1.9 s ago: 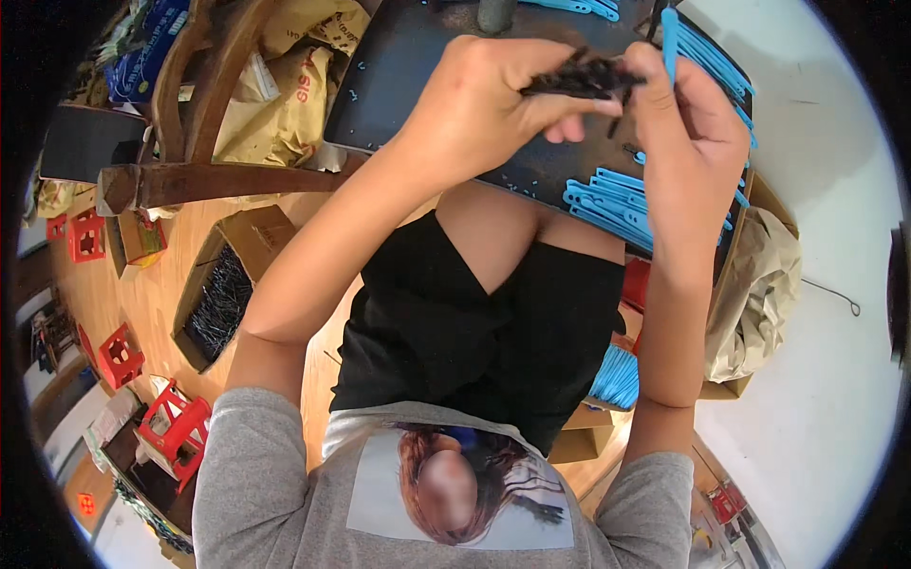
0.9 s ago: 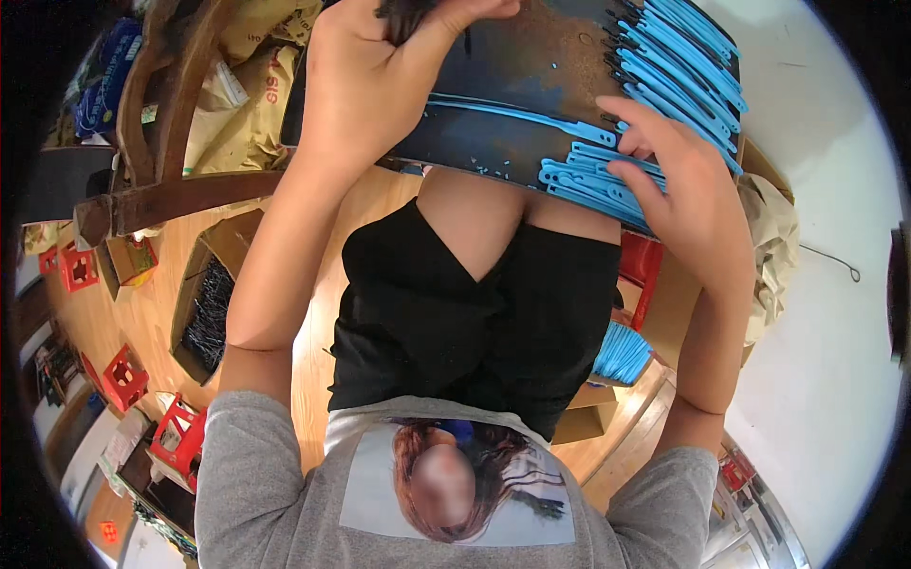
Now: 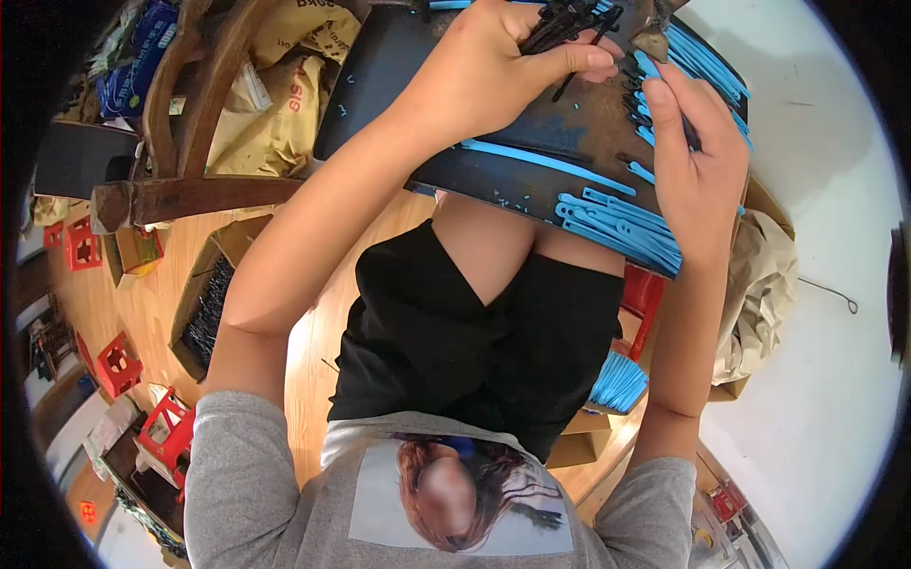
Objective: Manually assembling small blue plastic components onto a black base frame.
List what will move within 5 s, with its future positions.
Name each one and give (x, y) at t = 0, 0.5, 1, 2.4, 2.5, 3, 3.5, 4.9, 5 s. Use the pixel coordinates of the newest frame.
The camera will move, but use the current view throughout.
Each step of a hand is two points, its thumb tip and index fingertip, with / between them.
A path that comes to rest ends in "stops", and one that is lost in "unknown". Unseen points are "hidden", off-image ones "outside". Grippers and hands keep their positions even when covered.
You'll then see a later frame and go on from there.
bundle of black plastic sticks: (562, 24) (583, 26) (432, 20) (575, 98) (508, 46) (550, 25) (601, 36) (476, 44) (487, 47)
long blue plastic piece: (660, 88) (659, 73) (563, 66) (574, 171) stops
long blue plastic piece: hidden hidden hidden (683, 158) (680, 141) (646, 69) (693, 88) (572, 158) (572, 158)
left hand: (600, 34)/(593, 42) (619, 42)/(603, 44) outside/(475, 23) (550, 114)/(595, 82) (560, 61)/(586, 33) (587, 20)/(576, 32) (651, 49)/(639, 46) outside/(564, 18) (575, 1)/(566, 23)
right hand: (662, 100)/(661, 76) (667, 91)/(660, 77) (600, 86)/(599, 52) (671, 165)/(670, 144) (672, 152)/(671, 126) (650, 100)/(649, 70) (701, 118)/(700, 95) (676, 227)/(668, 196) (675, 225)/(667, 196)

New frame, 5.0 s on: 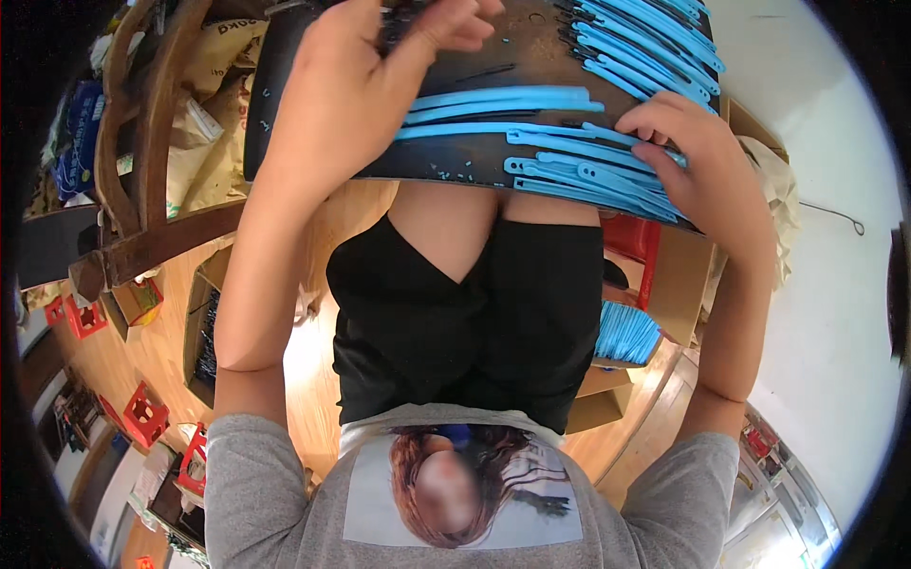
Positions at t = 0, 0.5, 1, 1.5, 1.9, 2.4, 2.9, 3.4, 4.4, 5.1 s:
bundle of black plastic sticks: (399, 20) (352, 36) (456, 41) (554, 98) (414, 10) outside outside outside (315, 27) (343, 22)
long blue plastic piece: hidden hidden hidden (604, 144) (615, 65) (609, 27) (622, 25) (641, 28) (532, 61) (480, 122)
left hand: outside outside (475, 9)/outside (483, 70)/(548, 30) outside (556, 27)/(547, 35) (556, 7)/(552, 3) outside/(564, 0) outside outside
right hand: (652, 163)/(636, 134) (651, 146)/(641, 111) (601, 177)/(593, 150) (615, 160)/(605, 136) (630, 94)/(619, 57) (624, 56)/(620, 24) (645, 60)/(643, 26) (664, 60)/(658, 26) (528, 79)/(551, 56) (494, 146)/(488, 97)

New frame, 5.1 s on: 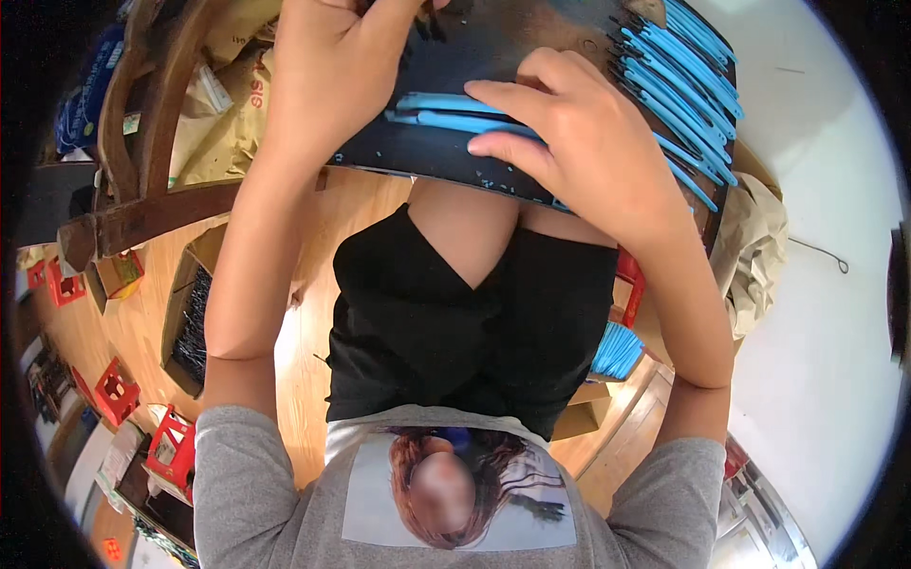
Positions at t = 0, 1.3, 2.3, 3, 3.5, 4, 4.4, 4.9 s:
bundle of black plastic sticks: (373, 6) outside outside outside (594, 18) outside (532, 28) outside
long blue plastic piece: (491, 125) (541, 102) (541, 102) (541, 102) (541, 102) (541, 102) (541, 102) hidden
long blue plastic piece: hidden (623, 153) (649, 39) (668, 47) (670, 62) (643, 36) (650, 23) (465, 77)
left hand: outside outside (600, 5)/(596, 9) (607, 9)/(601, 19) (629, 68)/(630, 67) (606, 42)/(612, 38) (561, 56)/(549, 70) outside
right hand: (502, 150)/(502, 101) (635, 164)/(631, 153) (669, 76)/(670, 54) (685, 83)/(685, 57) (680, 86)/(679, 51) (653, 66)/(649, 39) (587, 38)/(594, 18) (478, 102)/(488, 61)

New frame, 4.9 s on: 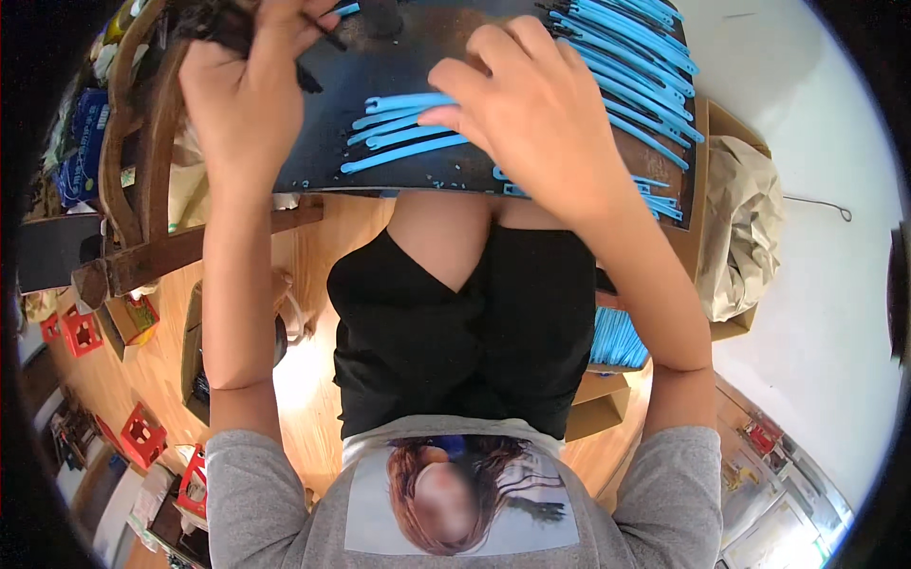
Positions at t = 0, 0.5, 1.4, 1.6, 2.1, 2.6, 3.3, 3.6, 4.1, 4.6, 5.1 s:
bundle of black plastic sticks: (216, 24) (401, 35) (498, 15) (504, 11) (523, 6) (530, 3) (562, 23) outside outside (536, 0) (518, 5)
long blue plastic piece: (441, 100) (502, 110) stops
long blue plastic piece: hidden (605, 173) (615, 55) (609, 46) (628, 46) (641, 50) (627, 62) (621, 106) hidden hidden hidden
left hand: outside outside/(477, 11) (548, 10)/(551, 19) (550, 9)/(562, 14) (560, 8)/(567, 16) (547, 13)/(550, 16) (596, 58)/(600, 52) (590, 29)/(591, 30) (625, 78)/(626, 36) (611, 35)/(609, 13) (552, 29)/(563, 37)
right hand: (458, 122)/(462, 81) (613, 190)/(611, 168) (635, 85)/(622, 40) (638, 82)/(626, 40) (656, 87)/(649, 46) (650, 81)/(636, 43) (651, 89)/(638, 50) (638, 140)/(624, 91) unknown

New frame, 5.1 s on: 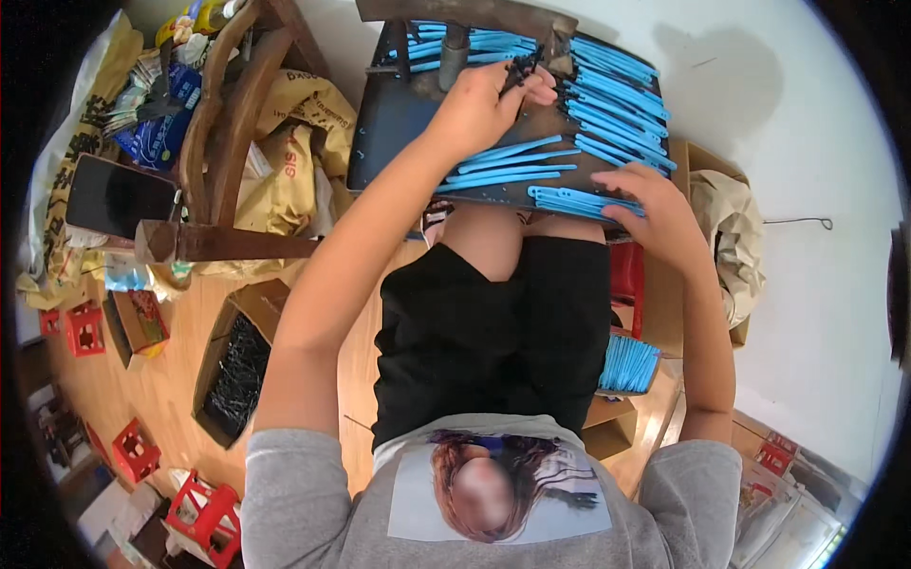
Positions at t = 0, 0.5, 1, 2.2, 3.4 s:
bundle of black plastic sticks: (521, 71) (511, 75) (518, 73) (533, 73) (363, 64)
long blue plastic piece: (615, 203) (610, 184) (598, 186) (584, 90) (497, 119)
left hand: (546, 90)/(555, 95) (539, 92)/(547, 97) (527, 64)/(527, 77) (523, 84)/(535, 75) (504, 52)/(501, 67)
right hand: (623, 215)/(615, 187) (616, 199)/(612, 184) (646, 230)/(643, 200) (600, 109)/(599, 83) (486, 117)/(486, 102)

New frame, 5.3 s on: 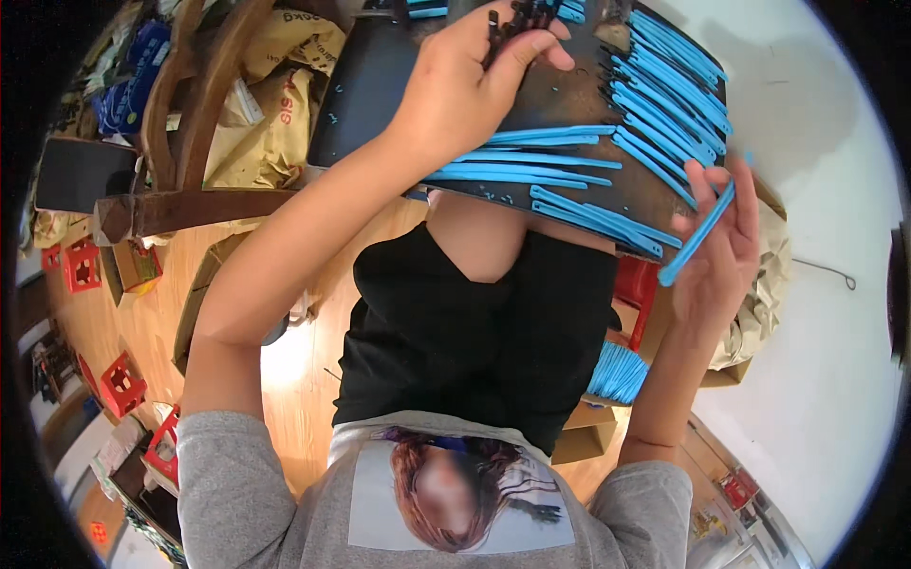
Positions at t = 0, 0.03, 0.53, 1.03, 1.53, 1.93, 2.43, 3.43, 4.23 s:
bundle of black plastic sticks: (521, 21) (524, 19) (528, 18) (554, 20) (562, 26) (541, 31) (521, 31) hidden (536, 21)
long blue plastic piece: (703, 228) (702, 224) (678, 161) (634, 90) (618, 71) (615, 75) (595, 66) (534, 145) (534, 145)
long blue plastic piece: hidden hidden hidden hidden hidden hidden hidden (596, 208) (643, 206)
left hand: (532, 8)/(537, 13) (532, 11)/(538, 15) (565, 45)/(573, 44) (576, 62)/(586, 58) (569, 33)/(576, 30) (560, 26)/(560, 28) (551, 15)/(522, 39) outside (555, 16)/(554, 26)
right hand: (719, 217)/(736, 164) (719, 217)/(741, 169) (670, 184)/(662, 183) (650, 105)/(644, 72) (647, 105)/(636, 66) (646, 109)/(634, 76) (592, 98)/(589, 66) (671, 234)/(660, 200) (660, 240)/(664, 229)

